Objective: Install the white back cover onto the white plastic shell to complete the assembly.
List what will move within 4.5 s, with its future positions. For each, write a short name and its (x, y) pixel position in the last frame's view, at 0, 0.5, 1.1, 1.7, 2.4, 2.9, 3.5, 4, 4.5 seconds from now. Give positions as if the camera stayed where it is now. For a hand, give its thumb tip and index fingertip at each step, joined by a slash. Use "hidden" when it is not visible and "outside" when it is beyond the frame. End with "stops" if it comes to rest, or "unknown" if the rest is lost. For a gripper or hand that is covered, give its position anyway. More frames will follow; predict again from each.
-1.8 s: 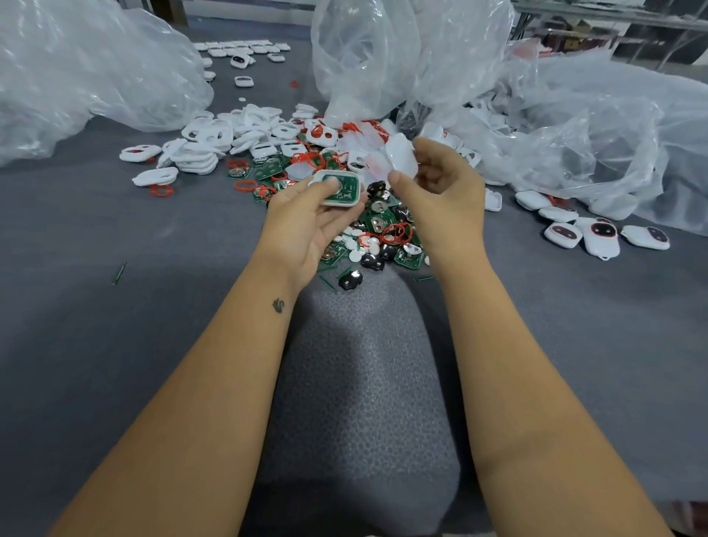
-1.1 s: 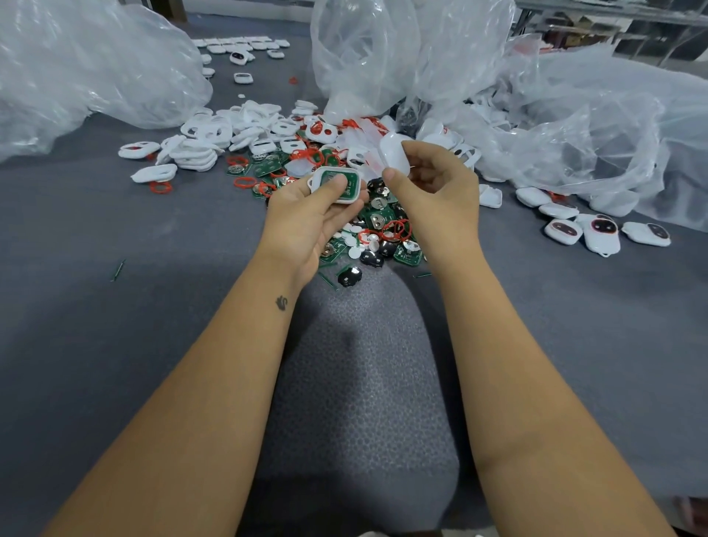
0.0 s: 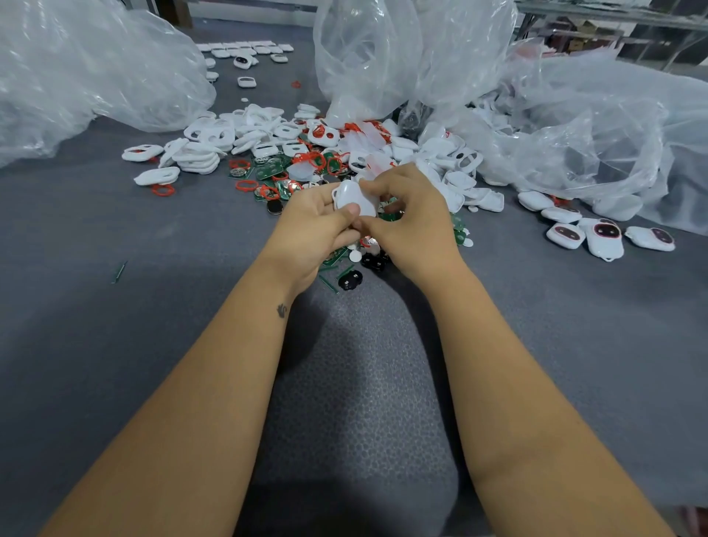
white shell with green circuit board: (353, 203) (348, 207) (350, 184) (353, 188) (356, 196) (350, 174) (363, 186) (361, 175) (364, 181)
white back cover: (354, 199) (349, 205) (349, 183) (352, 187) (355, 197) (350, 173) (363, 184) hidden hidden
left hand: (355, 207)/(372, 194) (359, 213)/(367, 201) (356, 175)/(369, 164) (353, 171)/(372, 166) (355, 183)/(361, 178) (343, 183)/(350, 162) (352, 179)/(357, 160) (352, 192)/(351, 162) (350, 192)/(338, 152)
right hand: (356, 219)/(359, 191) (347, 230)/(355, 203) (367, 174)/(362, 173) (369, 170)/(364, 187) (366, 181)/(363, 183) (354, 192)/(362, 178) (364, 190)/(364, 179) (376, 197)/(376, 159) (361, 187)/(362, 173)

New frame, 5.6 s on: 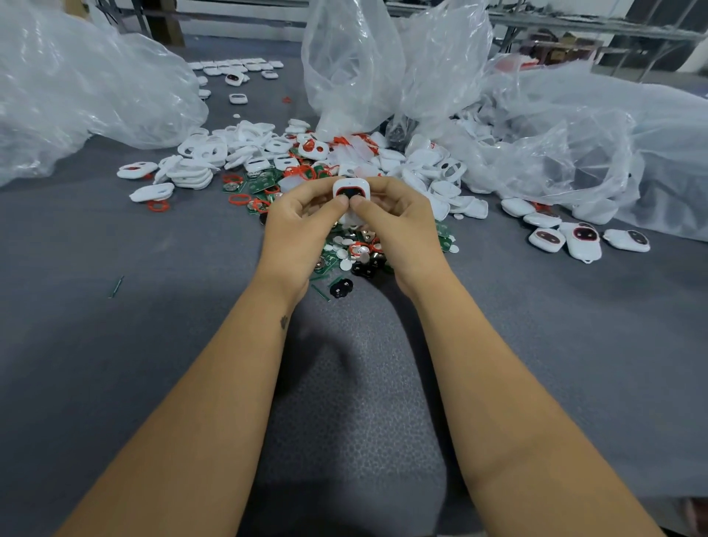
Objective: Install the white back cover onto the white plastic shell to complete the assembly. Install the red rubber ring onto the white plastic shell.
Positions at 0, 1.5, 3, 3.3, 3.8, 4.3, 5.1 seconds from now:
white shell with green circuit board: (351, 193) (558, 227) stops
white plastic shell with button holes: hidden hidden (288, 183) (334, 199) (343, 214) (324, 207) (324, 195)
red rubber ring: hidden hidden (324, 184) (347, 193) (347, 192) (338, 187) (342, 194)
left hand: (344, 198)/(351, 178) (213, 204)/(220, 179) (279, 177)/(284, 161) (340, 195)/(347, 179) (352, 201)/(351, 184) (337, 194)/(332, 188) (325, 171)/(331, 181)
right hand: (354, 201)/(351, 188) (292, 207)/(289, 201) (330, 191)/(321, 164) (361, 199)/(354, 173) (355, 192)/(353, 171) (337, 207)/(337, 175) (329, 203)/(344, 198)

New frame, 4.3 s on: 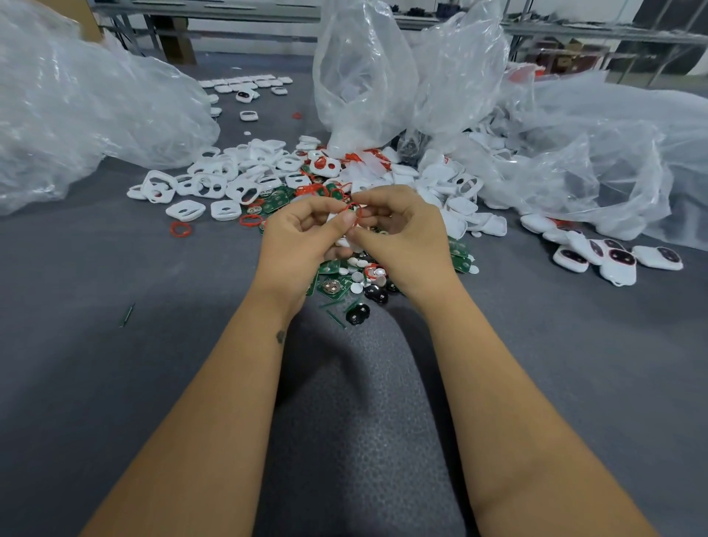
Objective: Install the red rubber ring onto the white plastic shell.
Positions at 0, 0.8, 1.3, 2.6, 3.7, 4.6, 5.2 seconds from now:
white plastic shell with button holes: (338, 230) (338, 218) (348, 211) (348, 203) (340, 209) (348, 204) (340, 209)
left hand: (351, 217)/(347, 211) (340, 193)/(346, 204) (352, 189)/(354, 199) (330, 198)/(334, 189) (347, 205)/(343, 190) (349, 214)/(352, 192) (348, 214)/(348, 206)
right hand: (352, 230)/(351, 199) (344, 228)/(359, 222) (352, 227)/(369, 221) (358, 221)/(368, 207) (355, 226)/(362, 216) (357, 224)/(362, 214) (347, 231)/(354, 217)

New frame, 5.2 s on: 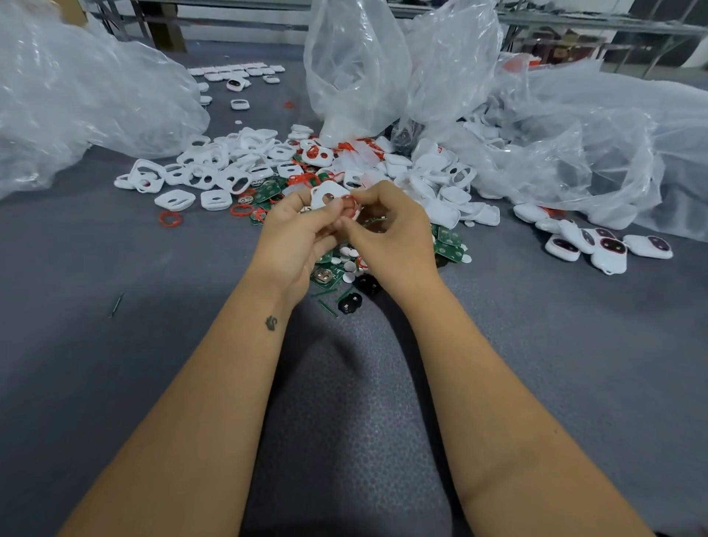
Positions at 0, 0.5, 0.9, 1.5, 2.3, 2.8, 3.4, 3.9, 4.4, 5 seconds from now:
white plastic shell with button holes: (332, 198) (334, 200) (327, 200) (337, 203) (332, 198) (327, 201) (338, 205) (336, 203) (338, 215) (350, 196)
red rubber ring: (350, 206) (346, 209) (341, 208) (349, 214) (341, 203) (338, 206) (352, 201) (351, 197) (346, 202) (367, 197)
left hand: (339, 203)/(340, 195) (339, 203)/(336, 194) (335, 202)/(329, 196) (344, 209)/(334, 202) (335, 199)/(347, 194) (330, 204)/(337, 201) (348, 207)/(337, 205) (348, 200)/(333, 214) (334, 193)/(335, 210) (352, 196)/(354, 213)
right hand: (338, 221)/(346, 206) (347, 211)/(348, 193) (350, 212)/(346, 205) (352, 213)/(361, 201) (341, 211)/(349, 204) (343, 210)/(352, 202) (361, 200)/(364, 207) (361, 193)/(367, 198) (362, 196)/(368, 209) (367, 198)/(375, 194)

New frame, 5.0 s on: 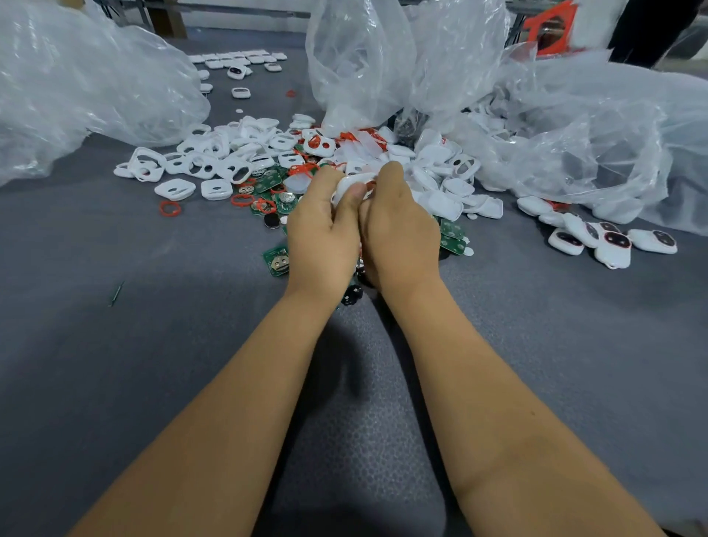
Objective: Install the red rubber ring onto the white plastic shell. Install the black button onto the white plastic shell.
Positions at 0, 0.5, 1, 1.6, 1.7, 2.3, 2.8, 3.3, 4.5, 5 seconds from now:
white plastic shell with button holes: (352, 186) (332, 174) (345, 207) (334, 226) (333, 226) (346, 197) (338, 196) (331, 191) (354, 191) (314, 175)
red rubber ring: (370, 187) (368, 181) (380, 189) (347, 205) (345, 208) (360, 202) (356, 203) (347, 194) (366, 197) (321, 180)
left hand: (354, 186)/(356, 203) (330, 160)/(328, 189) (364, 196)/(376, 193) (337, 204)/(341, 215) (334, 205)/(331, 217) (335, 189)/(345, 176) (344, 195)/(360, 189) (345, 192)/(355, 182) (370, 216)/(361, 178) (326, 188)/(323, 171)
right hand: (369, 188)/(377, 184) (370, 185)/(375, 191) (384, 191)/(379, 183) (343, 229)/(342, 186) (336, 231)/(337, 193) (355, 206)/(361, 189) (352, 218)/(350, 197) (353, 201)/(352, 174) (376, 196)/(368, 186) (363, 285)/(366, 270)

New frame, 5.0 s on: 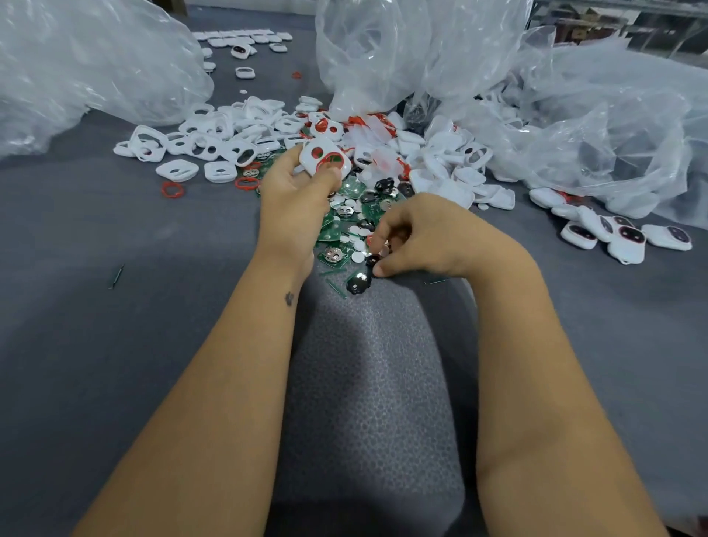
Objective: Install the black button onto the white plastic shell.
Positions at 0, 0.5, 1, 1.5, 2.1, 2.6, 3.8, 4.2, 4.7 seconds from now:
white plastic shell with button holes: (324, 158) (336, 164) (375, 177) (372, 176) (376, 175) (374, 170) (314, 162) (357, 179) (371, 189)
red rubber ring: (331, 164) (343, 170) (374, 189) (369, 189) (373, 187) (370, 182) hidden hidden hidden
black button: (375, 262) (382, 209) (378, 188) (370, 188) (374, 185) (370, 181) (317, 171) (355, 190) (370, 198)
small white round button: hidden hidden hidden hidden hidden hidden (359, 219) (385, 176) (378, 180)
left hand: (336, 172)/(334, 155) (347, 180)/(346, 158) (377, 196)/(381, 181) (372, 192)/(378, 185) (364, 180)/(376, 183) (360, 179)/(371, 181) (319, 179)/(330, 162) (356, 191)/(374, 171) (368, 201)/(392, 186)
right hand: (372, 274)/(375, 259) (378, 226)/(377, 206) (397, 191)/(387, 170) (383, 185)/(385, 174) (389, 181)/(392, 176) (385, 181)/(394, 171) (360, 223)/(363, 228) (383, 186)/(386, 175) (383, 183)/(381, 178)

